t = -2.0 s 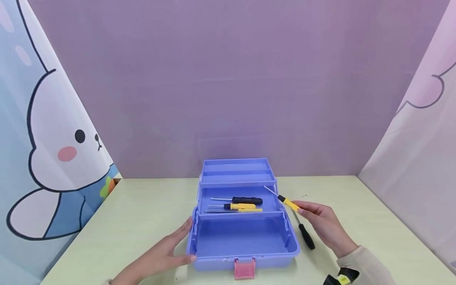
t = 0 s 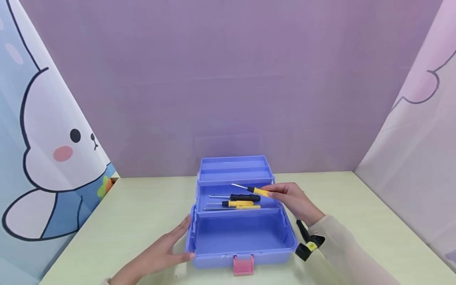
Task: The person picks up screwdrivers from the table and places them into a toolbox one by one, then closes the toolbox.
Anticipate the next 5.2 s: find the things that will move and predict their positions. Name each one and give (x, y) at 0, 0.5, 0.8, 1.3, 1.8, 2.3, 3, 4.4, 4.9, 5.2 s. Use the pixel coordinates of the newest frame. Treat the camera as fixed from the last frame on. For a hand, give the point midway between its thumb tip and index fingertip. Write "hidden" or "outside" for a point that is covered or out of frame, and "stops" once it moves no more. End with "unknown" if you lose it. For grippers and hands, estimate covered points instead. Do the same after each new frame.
yellow and black screwdriver: (254, 190) (246, 190) (242, 190) (234, 196) (232, 196) (231, 196) (232, 198) (236, 199) stops
right hand: (264, 192) (256, 191) (251, 190) (243, 194) (241, 195) (239, 195) (239, 198) (264, 189) (287, 190) (296, 194)

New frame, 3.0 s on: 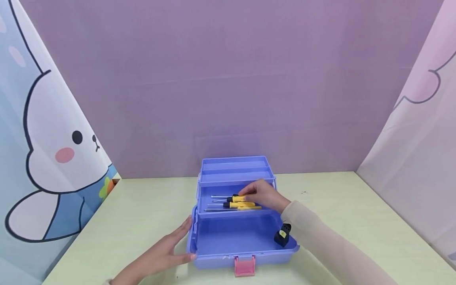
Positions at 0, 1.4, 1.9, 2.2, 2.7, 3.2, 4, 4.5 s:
right hand: (240, 198) (265, 190) (288, 190) (297, 194) (301, 206) (302, 213) (306, 219) (303, 222)

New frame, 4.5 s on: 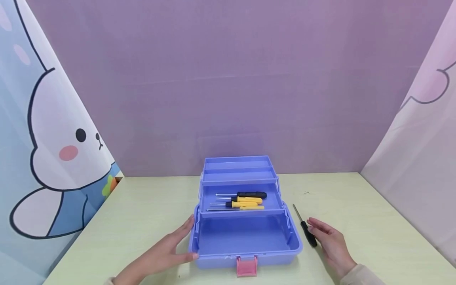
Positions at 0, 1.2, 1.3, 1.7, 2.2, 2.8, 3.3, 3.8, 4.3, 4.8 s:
black screwdriver: (306, 227) (305, 227) (305, 227) (305, 226) (303, 226) (303, 225) (306, 221) (307, 210) (309, 203) (306, 199)
right hand: (306, 223) (304, 231) (304, 231) (305, 230) (305, 229) (306, 228) (308, 223) (312, 214) (315, 205) (311, 200)

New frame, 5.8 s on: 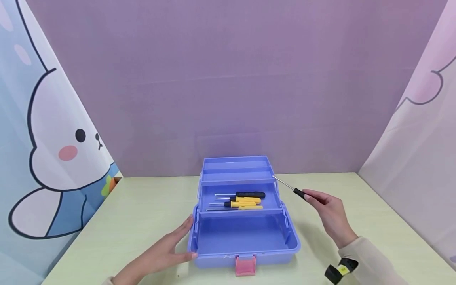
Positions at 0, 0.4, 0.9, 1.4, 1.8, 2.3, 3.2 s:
black screwdriver: (297, 192) (292, 190) (280, 191) (267, 192) (261, 192) (255, 193) (250, 190)
right hand: (303, 192) (297, 190) (286, 191) (274, 191) (268, 192) (262, 193) (256, 189)

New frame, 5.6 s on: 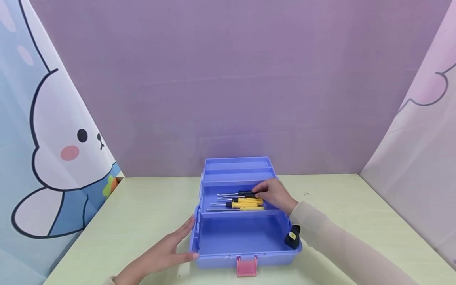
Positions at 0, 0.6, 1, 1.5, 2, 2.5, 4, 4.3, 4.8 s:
right hand: (253, 194) (255, 191) (261, 189) (275, 190) (285, 194) (286, 193) (279, 198) stops

